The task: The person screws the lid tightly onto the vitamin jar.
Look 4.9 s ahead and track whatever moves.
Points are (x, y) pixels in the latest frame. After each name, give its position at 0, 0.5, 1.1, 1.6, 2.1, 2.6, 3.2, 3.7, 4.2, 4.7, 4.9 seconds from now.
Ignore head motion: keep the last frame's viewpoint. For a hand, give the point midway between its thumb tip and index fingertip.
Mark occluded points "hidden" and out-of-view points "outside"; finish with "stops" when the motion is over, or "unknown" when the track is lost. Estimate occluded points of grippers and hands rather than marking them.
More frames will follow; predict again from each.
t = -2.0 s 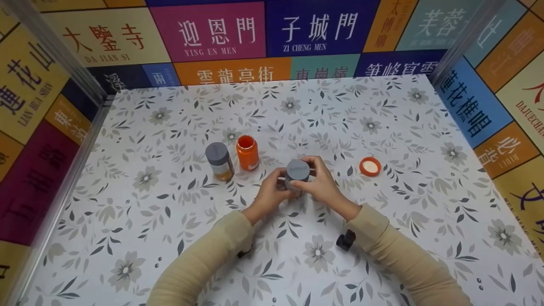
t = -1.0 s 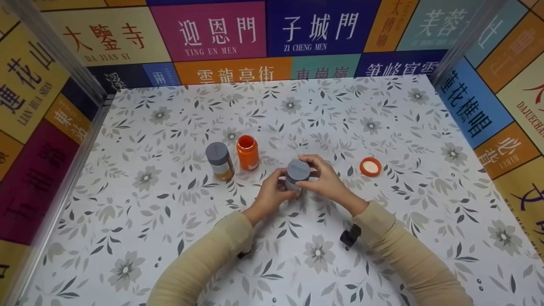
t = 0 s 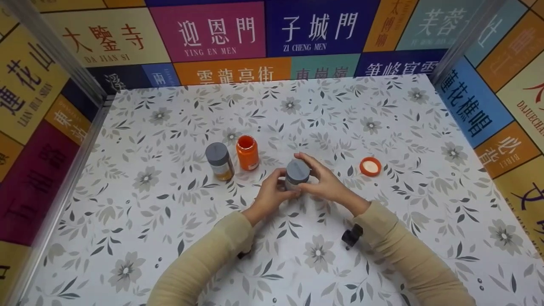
vitamin jar with gray lid: (296, 174) (296, 174) (297, 174) (296, 174) (297, 174) (291, 175) (251, 179) (241, 177) stops
left hand: (300, 178) (300, 178) (300, 179) (300, 179) (300, 179) (296, 176) (256, 176) (247, 177) (246, 178) (240, 187) (238, 188)
right hand: (303, 165) (302, 166) (301, 167) (301, 168) (301, 167) (305, 165) (317, 165) (318, 166) (310, 165) (270, 152) (260, 148)

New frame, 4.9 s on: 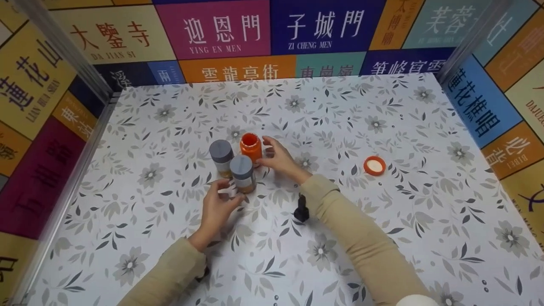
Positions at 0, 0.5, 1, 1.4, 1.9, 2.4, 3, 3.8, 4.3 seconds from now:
orange bottle: (252, 148) (251, 147) (256, 146) (279, 159) (296, 178) (303, 181) stops
left hand: (242, 186) (240, 185) (240, 184) (241, 186) (246, 190) (252, 193) (268, 192) (301, 180) (308, 179)
right hand: (264, 146) (257, 144) (262, 144) (284, 154) (302, 173) (309, 176) (309, 176) (378, 152) (384, 156)

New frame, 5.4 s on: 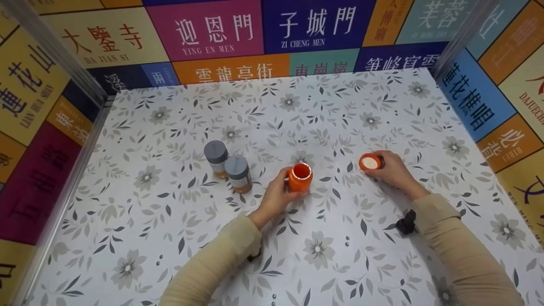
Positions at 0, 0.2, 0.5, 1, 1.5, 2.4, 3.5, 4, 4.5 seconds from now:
orange lid: (370, 162) (368, 163) (359, 157) (329, 167) (322, 169) (309, 170) (302, 172) stops
right hand: (375, 159) (373, 158) (364, 154) (333, 165) (326, 164) (310, 165) (303, 169) stops

